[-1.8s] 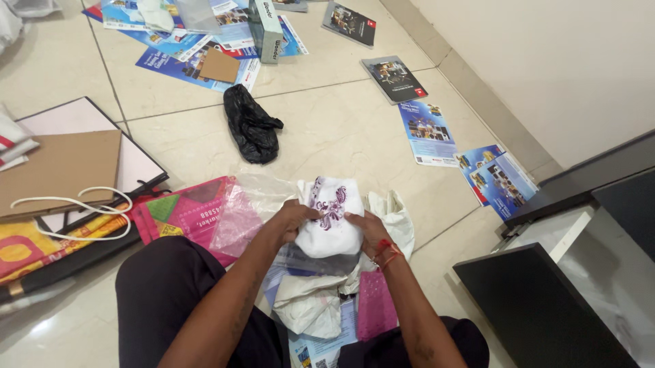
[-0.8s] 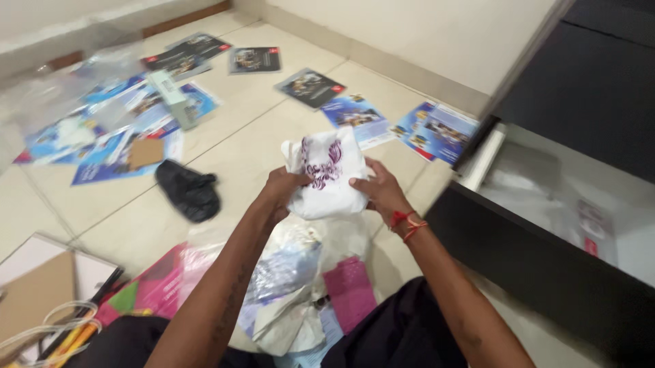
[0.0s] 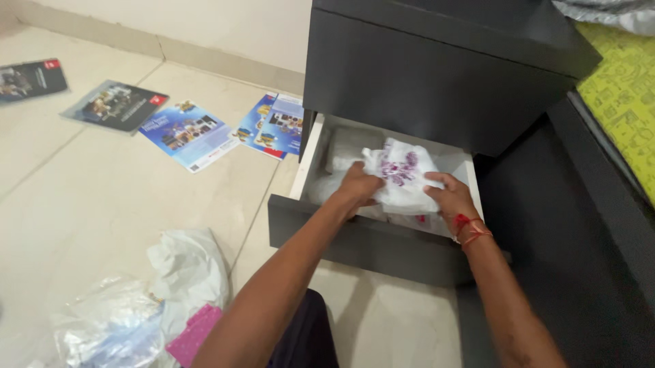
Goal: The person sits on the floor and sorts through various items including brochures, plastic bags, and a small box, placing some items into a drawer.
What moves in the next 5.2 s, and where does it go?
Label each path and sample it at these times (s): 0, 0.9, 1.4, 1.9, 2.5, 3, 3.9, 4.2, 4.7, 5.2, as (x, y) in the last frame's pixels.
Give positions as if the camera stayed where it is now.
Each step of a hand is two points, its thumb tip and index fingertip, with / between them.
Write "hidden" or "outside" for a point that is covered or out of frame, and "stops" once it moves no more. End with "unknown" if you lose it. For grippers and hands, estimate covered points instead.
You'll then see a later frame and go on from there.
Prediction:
white bag with purple print: (403, 177) (413, 195) stops
small pink dotted bag: (196, 335) (196, 335) (223, 334) (185, 263) (290, 153) (391, 166) stops
large white plastic bag: (189, 274) (189, 274) (189, 274) (189, 274) (189, 274) (189, 274) (208, 293) (197, 295) (149, 305) (135, 293)
left hand: (381, 181)/(363, 163) (182, 283)/(187, 277) (198, 332)/(194, 322) (150, 260)/(152, 256) (252, 149)/(257, 137) (340, 143)/(335, 130) (192, 294)/(182, 285) (173, 294)/(165, 293) (106, 268)/(124, 259) (113, 265)/(75, 235)
right hand: (424, 188)/(428, 176) (224, 299)/(218, 280) (221, 312)/(221, 308) (207, 261)/(208, 254) (321, 159)/(322, 144) (408, 171)/(429, 160) (222, 257)/(233, 259) (201, 268)/(202, 264) (159, 265)/(158, 259) (155, 279)/(157, 231)

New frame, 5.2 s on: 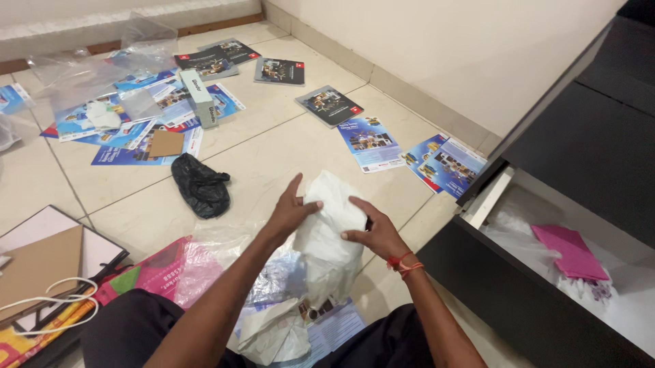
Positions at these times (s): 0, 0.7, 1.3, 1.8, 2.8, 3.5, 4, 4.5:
large white plastic bag: (331, 233) (359, 247) (355, 229) (363, 224) (541, 235) (593, 245) (590, 245) (587, 246)
left hand: (322, 206)/(304, 174) (341, 205)/(335, 205) (337, 210)/(336, 205) (344, 224)/(348, 221) (528, 217)/(514, 204) (587, 246)/(578, 231) (579, 230)/(581, 226) (324, 229)/(323, 222)
right hand: (344, 231)/(354, 197) (365, 220)/(365, 211) (365, 235)/(361, 224) (369, 245)/(372, 232) (574, 249)/(583, 234) (579, 255)/(578, 267) (574, 206)/(564, 210) (342, 255)/(337, 249)

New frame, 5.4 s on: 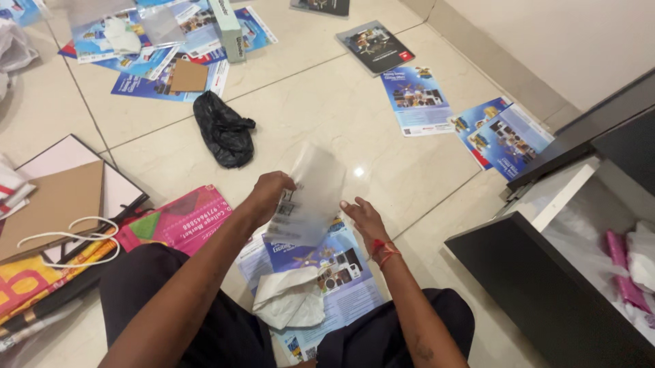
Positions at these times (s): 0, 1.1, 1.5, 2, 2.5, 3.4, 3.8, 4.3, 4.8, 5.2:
clear printed plastic bag: (307, 196) (409, 219) (503, 210) (647, 254) (586, 248) (621, 255) stops
small white plastic bag: (290, 297) (290, 297) (290, 297) (290, 297) (290, 297) (290, 297) (328, 296) (357, 265) (415, 244) (602, 241)
left hand: (293, 186)/(296, 186) (366, 206)/(368, 200) (442, 198)/(439, 184) (600, 228)/(603, 230) (566, 246)/(558, 231) (315, 253)/(314, 239) (305, 286)/(303, 270) (348, 262)/(343, 259) (402, 242)/(398, 235) (560, 228)/(547, 199)
right hand: (346, 205)/(356, 201) (447, 211)/(441, 212) (549, 232)/(569, 208) outside (592, 265)/(598, 248) (355, 285)/(358, 255) (350, 271)/(346, 264) (376, 247)/(374, 236) (418, 248)/(419, 236) (613, 266)/outside

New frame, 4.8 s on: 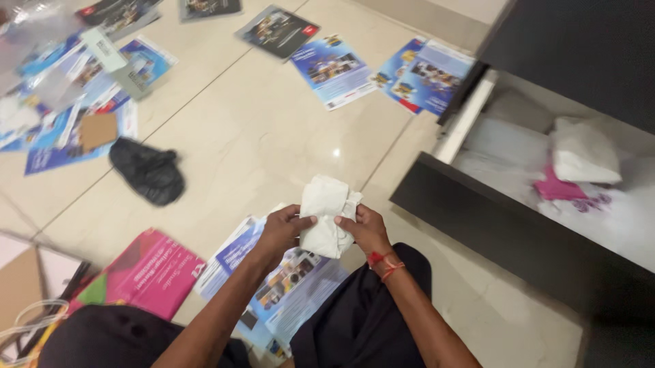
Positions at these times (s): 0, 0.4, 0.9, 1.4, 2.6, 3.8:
small white plastic bag: (329, 216) (465, 152) (526, 121) (499, 120) (479, 131) (479, 131)
stack of blue flyers: (276, 286) (276, 286) (276, 286) (276, 286) (277, 233) (212, 127)
left hand: (314, 219)/(314, 213) (420, 155)/(405, 131) (491, 132)/(490, 115) (486, 156)/(480, 147) (221, 231)/(218, 225) (9, 182)/outside
right hand: (336, 217)/(338, 205) (466, 173)/(509, 135) (516, 157)/(525, 131) (482, 159)/(497, 129) (257, 297)/(241, 266) (263, 191)/(258, 163)

